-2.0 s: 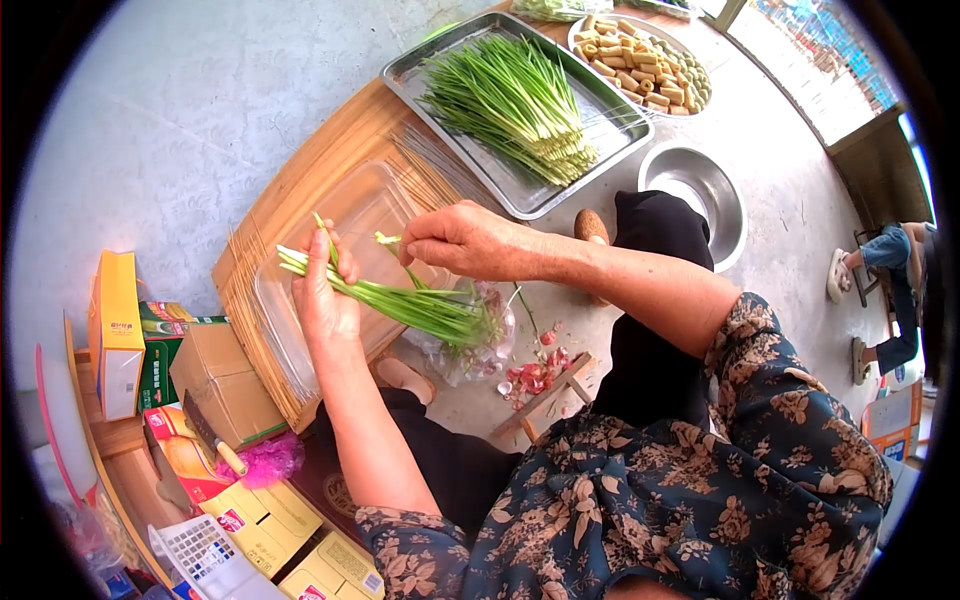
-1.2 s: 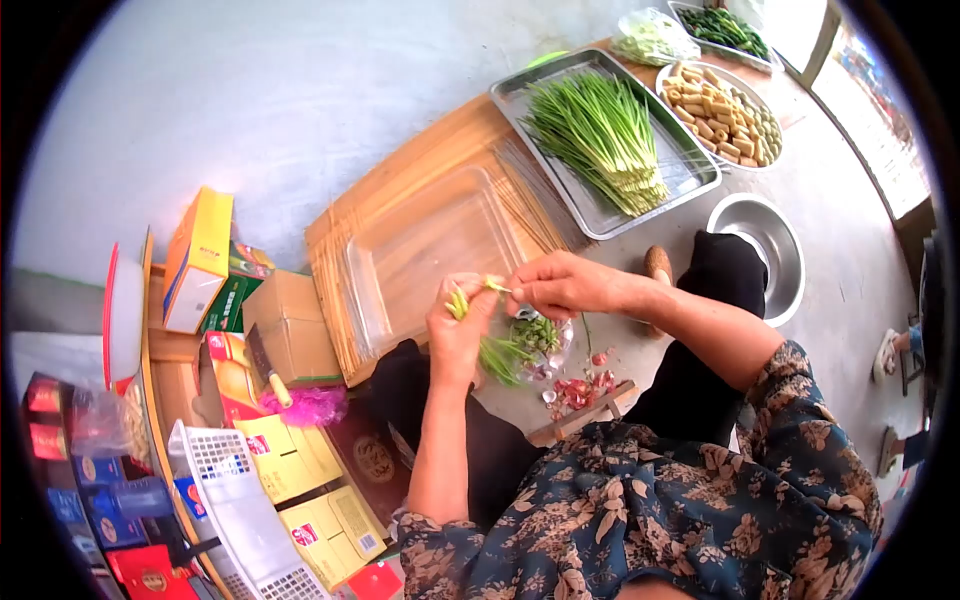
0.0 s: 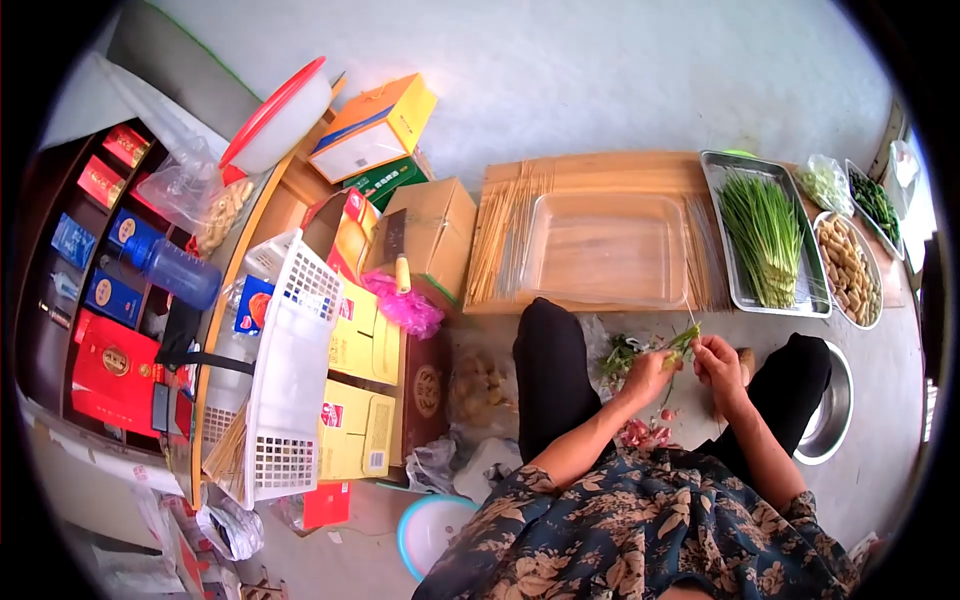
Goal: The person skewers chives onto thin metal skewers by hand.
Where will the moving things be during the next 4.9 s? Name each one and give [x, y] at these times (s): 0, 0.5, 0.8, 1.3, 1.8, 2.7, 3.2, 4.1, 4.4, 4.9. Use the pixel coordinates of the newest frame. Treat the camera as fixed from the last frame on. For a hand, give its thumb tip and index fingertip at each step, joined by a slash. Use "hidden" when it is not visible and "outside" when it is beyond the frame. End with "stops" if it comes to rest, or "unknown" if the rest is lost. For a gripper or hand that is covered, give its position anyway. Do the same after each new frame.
bunch of loose chives: [669, 361] [669, 367] [669, 370] [664, 361] [659, 351] [644, 368] [642, 366] [641, 369] [640, 369] [643, 381]
metal skewer with chives: [691, 333] [679, 352] [676, 348] [671, 336] [684, 332] [672, 349] stops
left hand: [676, 357]/[672, 360] [684, 369]/[681, 374] [677, 374]/[677, 370] [671, 371]/[676, 362] [677, 349]/[676, 348] [648, 319]/[652, 316] [643, 317]/[648, 313] [646, 319]/[649, 316] [647, 320]/[651, 318] [668, 344]/[671, 345]
right hand: [699, 344]/[695, 349] [685, 364]/[684, 369] [681, 362]/[680, 360] [674, 358]/[676, 357] [689, 345]/[686, 349] [685, 367]/[678, 369] [682, 369]/[676, 372] [682, 371]/[676, 371] [685, 372]/[680, 373] [688, 365]/[684, 363]

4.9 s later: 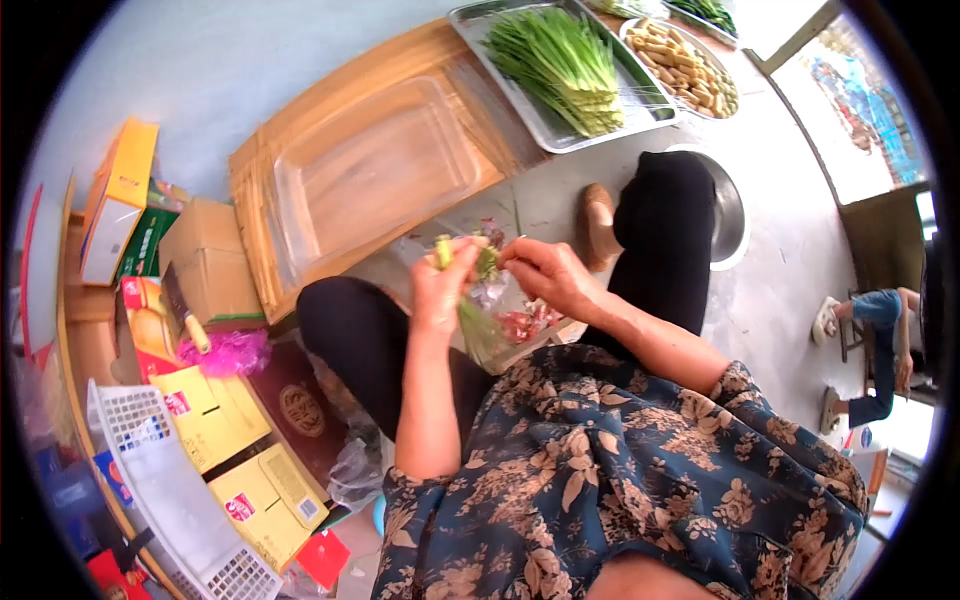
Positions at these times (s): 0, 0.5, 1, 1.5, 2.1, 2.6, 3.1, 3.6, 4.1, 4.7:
bunch of loose chives: [466, 307] [445, 268] [506, 262] [481, 256] [463, 298] [458, 293] stops
metal skewer with chives: [487, 259] [507, 216] [500, 227] [511, 217] [488, 257] stops
left hand: [474, 249]/[480, 245] [454, 235]/[454, 228] [517, 256]/[518, 259] [503, 246]/[508, 244] [433, 231]/[441, 225] [431, 232]/[436, 224] [431, 232]/[436, 224] [434, 235]/[441, 229] [453, 238]/[459, 233] [431, 233]/[440, 230]
right hand: [511, 264]/[506, 262] [528, 233]/[521, 234] [516, 248]/[510, 242] [526, 231]/[521, 239] [513, 267]/[504, 270] stops

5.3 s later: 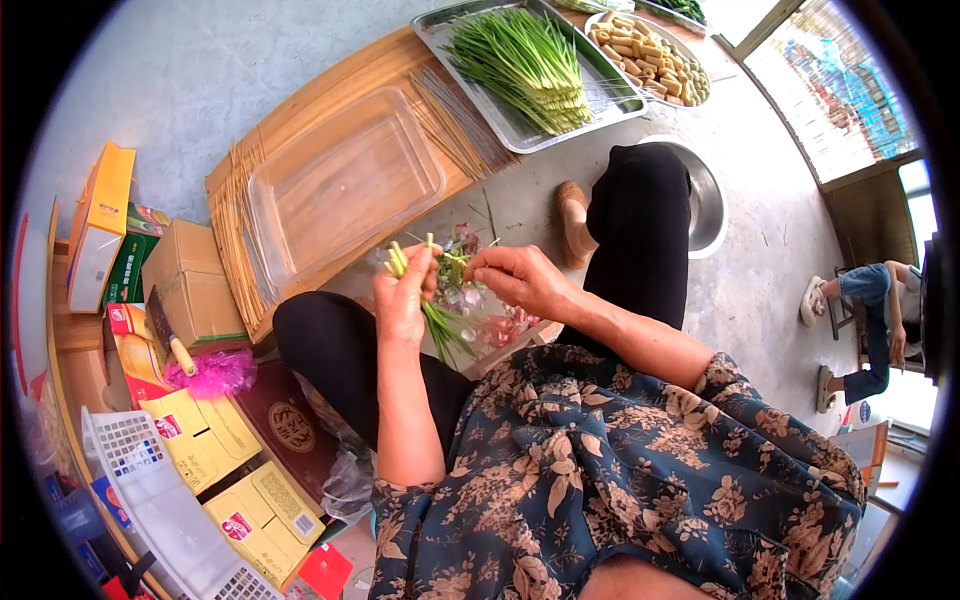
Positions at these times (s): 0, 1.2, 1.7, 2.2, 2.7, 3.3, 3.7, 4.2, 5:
bunch of loose chives: [430, 312] [453, 307] [429, 306] [426, 305] [423, 306] [418, 307] stops
metal skewer with chives: [454, 259] [472, 221] [453, 258] stops
left hand: [425, 251]/[434, 251] [474, 257]/[479, 249] [406, 244]/[414, 234] [401, 244]/[412, 234] unknown
right hand: [481, 273]/[474, 275] [483, 244]/[485, 247] [483, 269]/[475, 277] [482, 276]/[475, 278] stops

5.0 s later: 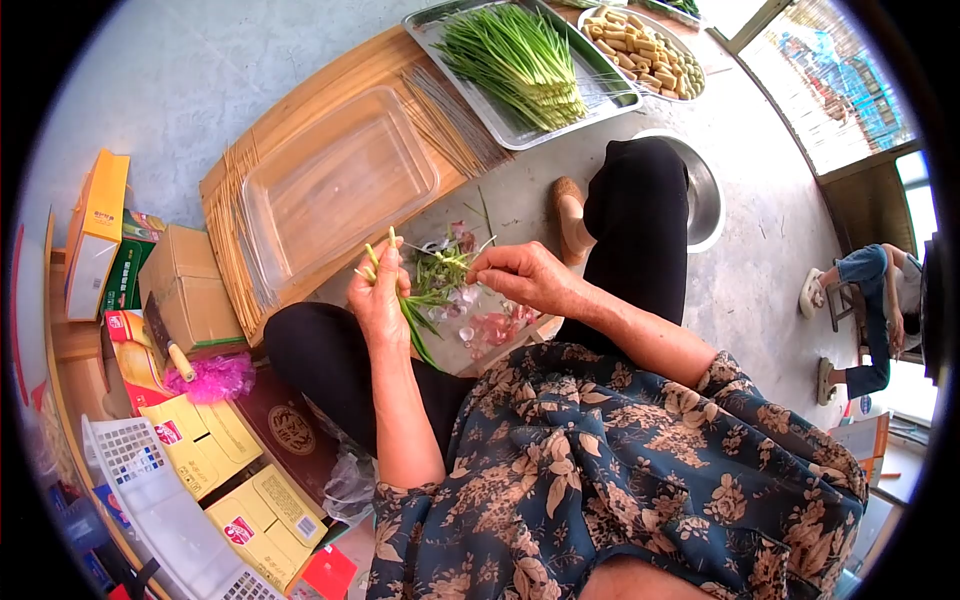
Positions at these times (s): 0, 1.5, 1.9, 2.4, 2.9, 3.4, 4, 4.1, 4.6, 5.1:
bunch of loose chives: [408, 310] [424, 271] [475, 276] [424, 262] [425, 303] stops
metal skewer with chives: [450, 262] [469, 225] [466, 226] [477, 213] [445, 261] [450, 256] [448, 261] stops
left hand: [390, 250]/[394, 239] [424, 251]/[421, 239] [487, 268]/[485, 261] [445, 240]/[453, 231] [393, 241]/[402, 229] [391, 242]/[400, 230] [387, 244]/[396, 232] [389, 243]/[396, 231] [394, 247]/[402, 234] [403, 249]/[409, 237]
right hand: [481, 278]/[476, 279] [486, 243]/[482, 246] [482, 253]/[482, 253] [493, 231]/[485, 240] [479, 273]/[470, 276] stops

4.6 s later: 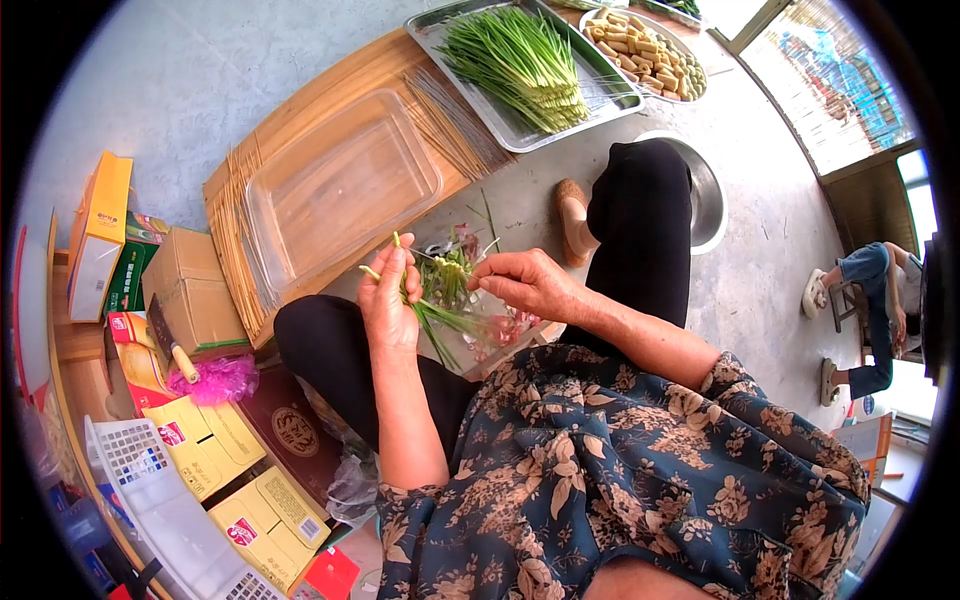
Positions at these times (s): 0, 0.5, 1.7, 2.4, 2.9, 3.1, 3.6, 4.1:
bunch of loose chives: [423, 309] [423, 311] [467, 269] [421, 308] [416, 303] [412, 303] [388, 253] [390, 251]
metal skewer with chives: [451, 267] [451, 268] [463, 225] [446, 271] [451, 260] [447, 268] [450, 262] [448, 270]
left hand: [398, 251]/[405, 237] [406, 253]/[413, 240] [484, 260]/[488, 266] [397, 250]/[405, 242] [399, 251]/[401, 239] [397, 250]/[399, 239] [395, 252]/[395, 248] [396, 253]/[393, 249]
right hand: [483, 284]/[476, 285] [484, 283]/[476, 284] [486, 251]/[486, 251] [478, 279]/[472, 285] stops

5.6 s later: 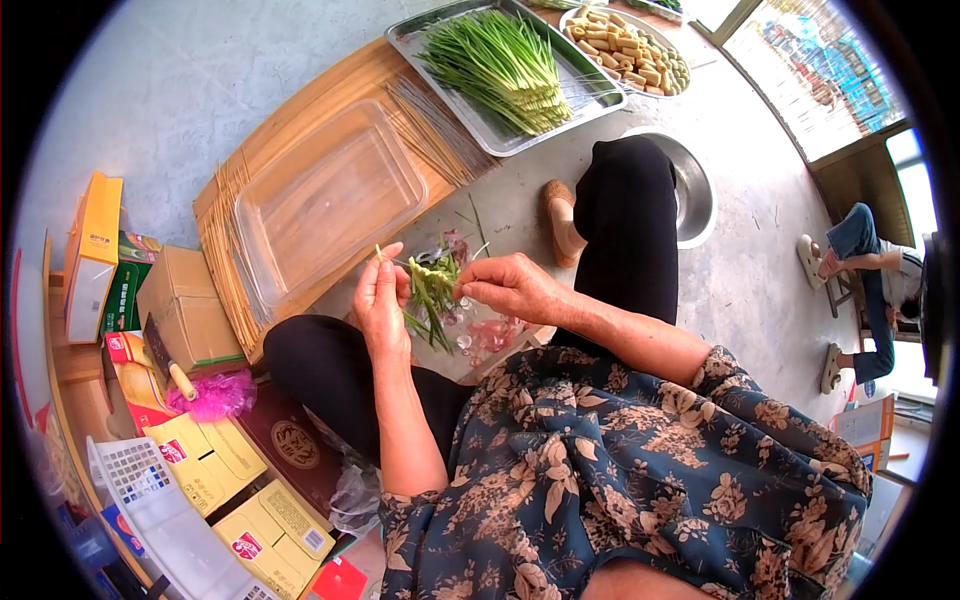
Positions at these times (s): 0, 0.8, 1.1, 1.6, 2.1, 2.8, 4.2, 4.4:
metal skewer with chives: [434, 279] [435, 273] [444, 273] [459, 276] [435, 166] [396, 175] [452, 125] [452, 125]
metal skewer with chives: hidden hidden hidden hidden hidden [532, 78] outside [368, 92]
left hand: [386, 261]/[397, 247] [410, 260]/[427, 250] [430, 263]/[440, 257] [443, 268]/[436, 250] [396, 238]/[385, 217] [362, 224]/[361, 193] [337, 207]/[281, 167] [315, 205]/[217, 151]
right hand: [466, 290]/[460, 294] [466, 282]/[461, 286] [471, 284]/[463, 294] [460, 272]/[456, 287] [466, 164]/[454, 182] [569, 86]/[562, 77] outside outside

